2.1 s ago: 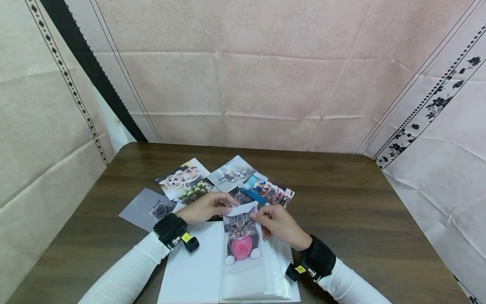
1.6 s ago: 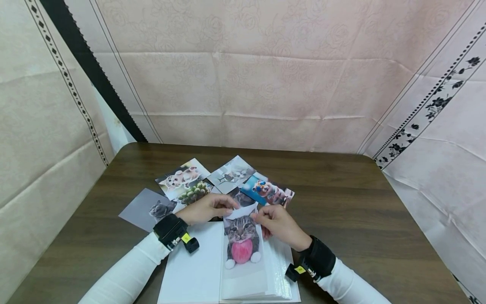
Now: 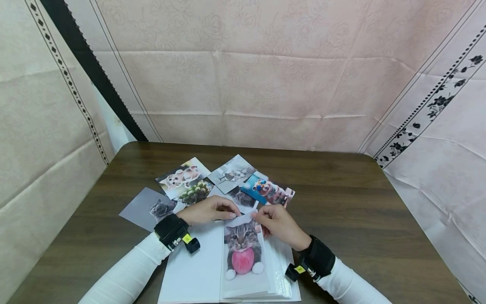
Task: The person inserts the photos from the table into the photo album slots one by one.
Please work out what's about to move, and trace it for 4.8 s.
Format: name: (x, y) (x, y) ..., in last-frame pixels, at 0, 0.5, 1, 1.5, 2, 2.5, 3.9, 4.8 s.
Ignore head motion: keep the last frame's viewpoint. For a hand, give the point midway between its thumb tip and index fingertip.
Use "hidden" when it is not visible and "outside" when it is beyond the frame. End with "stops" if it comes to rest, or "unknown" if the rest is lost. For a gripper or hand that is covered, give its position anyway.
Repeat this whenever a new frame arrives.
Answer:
clear plastic photo album page: (245, 255) (245, 255) (245, 255) (244, 255) (242, 254) (238, 252) (206, 255) (200, 259)
left hand: (235, 216) (235, 218) (236, 219) (238, 219) (238, 216) (236, 211) (209, 209) (206, 225)
right hand: (252, 221) (252, 221) (252, 220) (252, 220) (251, 218) (253, 214) (256, 212) (262, 206)

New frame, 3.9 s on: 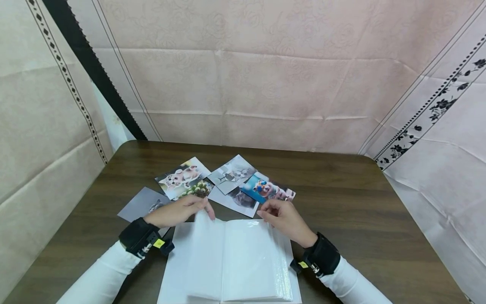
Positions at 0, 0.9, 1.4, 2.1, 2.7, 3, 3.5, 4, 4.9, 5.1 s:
clear plastic photo album page: (207, 257) (200, 261) (197, 260) stops
photo of hamster in sunglasses: (267, 192) (267, 192) (267, 192) (267, 192) (267, 195) (267, 195) (266, 186) (257, 181) (243, 181) (240, 180)
left hand: (209, 210) (207, 226) (207, 226) (208, 227) (207, 226) (207, 226) (206, 225) (205, 225) (199, 224) (200, 223)
right hand: (257, 214) (263, 207) (272, 199) (274, 192) (277, 192) (279, 189) (278, 181) (270, 180) (257, 188) (253, 187)

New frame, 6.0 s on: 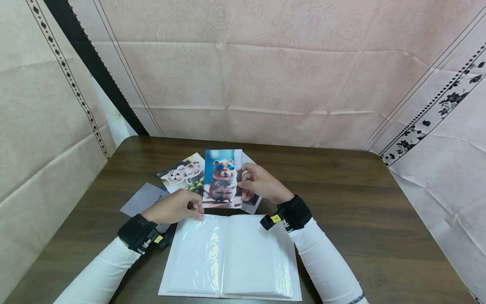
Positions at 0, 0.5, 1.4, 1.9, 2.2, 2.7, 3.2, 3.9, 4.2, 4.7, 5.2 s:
left hand: (201, 216) (201, 219) (201, 218) (201, 218) (203, 217) (201, 217) (203, 217) (194, 216) (193, 214) (193, 213) (191, 211)
right hand: (236, 179) (234, 176) (235, 178) (235, 180) (236, 180) (236, 180) (235, 180) (235, 179) (233, 180) (231, 185) (229, 185)

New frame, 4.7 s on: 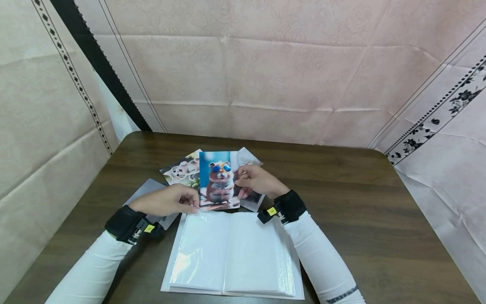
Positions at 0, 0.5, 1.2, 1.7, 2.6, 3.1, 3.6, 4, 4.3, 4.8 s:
photo of hamster in sunglasses: (219, 180) (217, 181) (213, 183) (212, 185) (211, 187) (212, 189) (213, 191) (212, 195) stops
left hand: (195, 211) (194, 209) (195, 207) (199, 206) (200, 204) (200, 205) (202, 200) (203, 198) (202, 194) (197, 185)
right hand: (234, 182) (232, 183) (227, 185) (227, 188) (226, 180) (227, 169) (226, 171) stops

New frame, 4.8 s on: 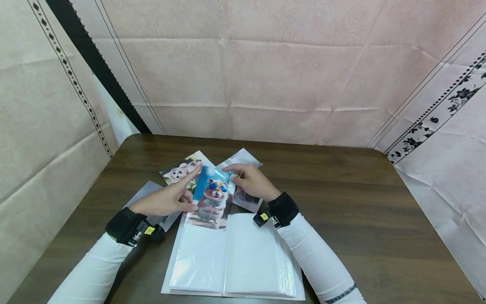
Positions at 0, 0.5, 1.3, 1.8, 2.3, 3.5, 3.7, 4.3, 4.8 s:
photo of hamster in sunglasses: (212, 197) (211, 200) (210, 205) (209, 206) (209, 208) (209, 212) (209, 213) (208, 216) (208, 219)
right hand: (225, 175) (226, 177) (224, 181) (224, 183) (224, 184) (225, 187) (225, 188) (224, 190) (224, 194)

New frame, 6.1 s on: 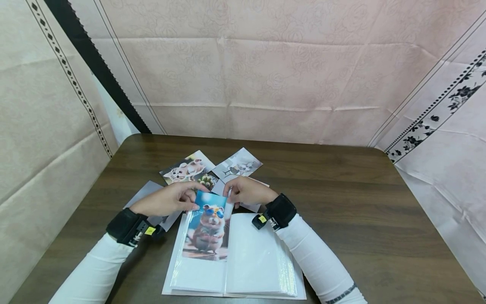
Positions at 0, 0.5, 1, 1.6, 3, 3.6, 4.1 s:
photo of hamster in sunglasses: (208, 225) (207, 229) (206, 234) (204, 242) (201, 251) stops
left hand: (201, 199) (201, 201) (199, 203) (199, 206) (198, 212) stops
right hand: (225, 200) (224, 203) (222, 205) (222, 206) (223, 208) (231, 216) (234, 217)

